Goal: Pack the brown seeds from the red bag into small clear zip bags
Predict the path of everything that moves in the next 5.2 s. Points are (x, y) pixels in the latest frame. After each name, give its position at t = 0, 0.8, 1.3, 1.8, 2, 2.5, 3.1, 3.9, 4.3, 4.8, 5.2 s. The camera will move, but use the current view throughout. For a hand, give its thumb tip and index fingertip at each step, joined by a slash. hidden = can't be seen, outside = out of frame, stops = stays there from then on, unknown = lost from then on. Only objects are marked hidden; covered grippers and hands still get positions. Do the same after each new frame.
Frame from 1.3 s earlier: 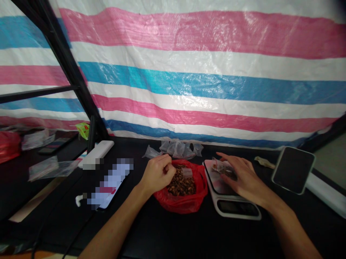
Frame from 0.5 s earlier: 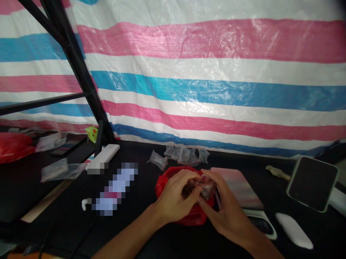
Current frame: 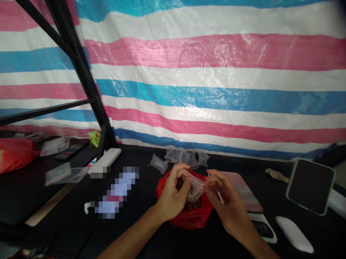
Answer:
small clear zip bag of seeds: (195, 190) (194, 188) (197, 193) (200, 193) (197, 195) (194, 190) (144, 154) (146, 161) stops
small clear zip bag: (158, 163) (158, 163) (158, 163) (158, 163) (158, 163) (158, 163) (158, 163) (165, 158) (171, 174) (174, 171) (172, 169)
left hand: (190, 177)/(190, 168) (201, 189)/(197, 170) (196, 185)/(195, 175) (197, 188)/(197, 184) (195, 187)/(193, 188) (189, 175)/(191, 178) (142, 151)/(136, 145) (165, 161)/(168, 159) (176, 182)/(172, 173) (177, 180)/(176, 171) (175, 175)/(174, 170)
right hand: (206, 186)/(207, 172) (204, 185)/(208, 176) (205, 185)/(211, 175) (202, 188)/(208, 173) (201, 189)/(206, 175) (209, 188)/(214, 176) (213, 183)/(213, 173) (198, 188)/(192, 182) (199, 186)/(190, 179) (195, 185)/(189, 181) (203, 185)/(192, 176)

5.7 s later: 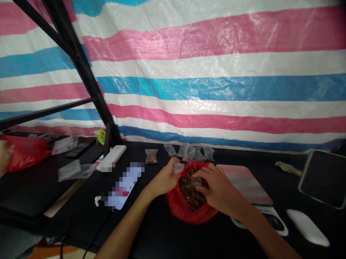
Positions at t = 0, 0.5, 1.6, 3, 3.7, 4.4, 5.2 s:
small clear zip bag: (178, 168) (178, 164) (183, 174) (189, 172) (188, 172) (175, 160) (178, 165)
small clear plastic scoop cup: (196, 182) (196, 181) (195, 169) (195, 171) (194, 171) (203, 167) (212, 154)
red plastic bag of brown seeds: (192, 194) (192, 194) (192, 194) (192, 194) (192, 194) (192, 194) (193, 181)
left hand: (184, 171)/(183, 164) (187, 173)/(184, 159) (186, 177)/(188, 172) (198, 183)/(197, 165) (200, 182)/(194, 164) (181, 161)/(178, 159) (181, 169)/(179, 166)
right hand: (199, 185)/(193, 181) (195, 183)/(189, 177) (195, 172)/(190, 165) (194, 173)/(193, 166) (195, 173)/(191, 167) (204, 167)/(199, 163) (216, 163)/(212, 153)

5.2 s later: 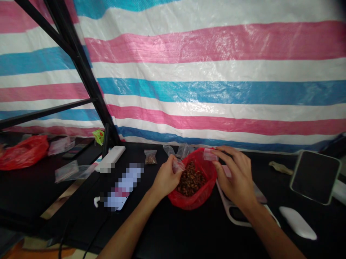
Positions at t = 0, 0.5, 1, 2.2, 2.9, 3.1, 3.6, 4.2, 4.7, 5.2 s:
small clear zip bag: (178, 165) (169, 170) (172, 168) (179, 172) (179, 172) (179, 170) (183, 175) (187, 177) (168, 166) (189, 208)
small clear plastic scoop cup: (210, 155) (204, 177) (202, 185) (198, 178) (197, 181) (197, 178) (191, 177) (193, 177) (205, 161) (205, 163)
red plastic bag of brown seeds: (192, 181) (189, 186) (193, 182) (193, 185) (193, 186) (193, 187) stops
left hand: (180, 169)/(178, 167) (175, 169)/(170, 171) (184, 171)/(176, 168) (188, 179)/(185, 170) (189, 179)/(188, 171) (184, 175)/(186, 165) (190, 182)/(190, 164) (194, 182)/(193, 173) (176, 165)/(171, 166) (195, 211)/(188, 206)
right hand: (214, 163)/(210, 154) (212, 178)/(201, 175) (209, 187)/(206, 184) (202, 182)/(192, 172) (199, 184)/(193, 177) (199, 181)/(193, 174) (195, 179)/(185, 173) (193, 180)/(187, 173) (205, 164)/(204, 157) (203, 164)/(203, 157)

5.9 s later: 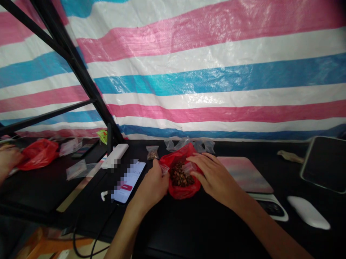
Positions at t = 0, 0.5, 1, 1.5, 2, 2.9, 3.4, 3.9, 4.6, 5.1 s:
small clear zip bag: (164, 169) (159, 163) (161, 173) (165, 170) (167, 173) (184, 166) (187, 175) (181, 166) (174, 164) (171, 162)
small clear plastic scoop cup: (189, 168) (197, 161) (195, 173) (195, 178) (193, 178) (193, 162) (192, 173) (199, 159) (195, 172) (194, 171)
red plastic bag of brown seeds: (182, 173) (186, 174) (186, 179) (190, 179) (189, 180) (193, 180) stops
left hand: (170, 170)/(164, 169) (166, 169)/(163, 164) (169, 171)/(165, 173) (176, 169)/(171, 169) (178, 171)/(173, 170) (187, 172)/(189, 166) (197, 180)/(193, 166) (190, 166)/(188, 168) (182, 169)/(178, 168) (184, 162)/(177, 163)
right hand: (193, 171)/(186, 161) (201, 163)/(195, 156) (204, 176)/(188, 172) (203, 180)/(189, 176) (195, 180)/(187, 174) (200, 165)/(192, 156) (192, 177)/(183, 161) (206, 165)/(197, 158) (195, 176)/(194, 168) (195, 176)/(193, 170)

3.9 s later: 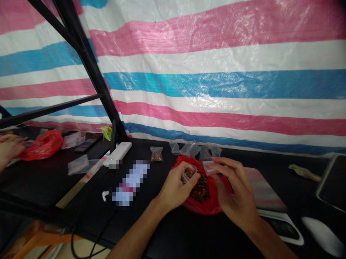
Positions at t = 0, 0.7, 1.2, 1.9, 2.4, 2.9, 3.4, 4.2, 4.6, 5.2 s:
small clear zip bag: (189, 173) (180, 169) (178, 167) (179, 167) (188, 177) (185, 175) (185, 173) (253, 188) (247, 180) (245, 179)
small clear plastic scoop cup: (210, 168) (201, 179) (200, 178) (203, 178) (195, 175) (204, 170) (202, 181) stops
left hand: (199, 175)/(196, 176) (189, 176)/(184, 174) (192, 169)/(184, 169) (185, 168)/(182, 164) (193, 181)/(193, 173) (189, 175)/(190, 172) (186, 176)/(186, 163) (185, 168)/(184, 156) (180, 164)/(183, 158) (179, 163)/(182, 158)
right hand: (218, 176)/(208, 167) (201, 184)/(201, 175) (202, 184)/(200, 177) (201, 179)/(199, 174) (201, 181)/(193, 172) (205, 174)/(203, 166) (199, 188)/(197, 174) (247, 170)/(240, 170) (243, 177)/(239, 156) (240, 189)/(239, 167)

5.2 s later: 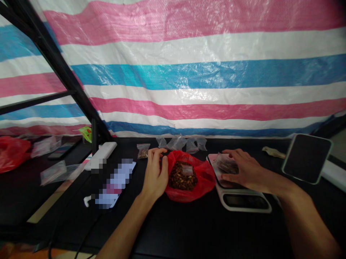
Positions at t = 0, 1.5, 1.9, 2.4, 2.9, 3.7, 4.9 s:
small clear zip bag: (227, 165) (197, 168) (221, 162) (227, 167) (224, 167) (211, 159) (192, 172)
left hand: (164, 157)/(167, 152) (159, 156)/(163, 154) (159, 156)/(163, 154) (160, 156)/(164, 155) (160, 156)/(164, 156) (203, 173)/(201, 154) (194, 161)/(196, 164)
right hand: (222, 174)/(221, 154) (195, 170)/(186, 152) (226, 165)/(212, 149) (235, 158)/(221, 146) (231, 167)/(218, 146) (204, 161)/(203, 143) (196, 160)/(199, 149)

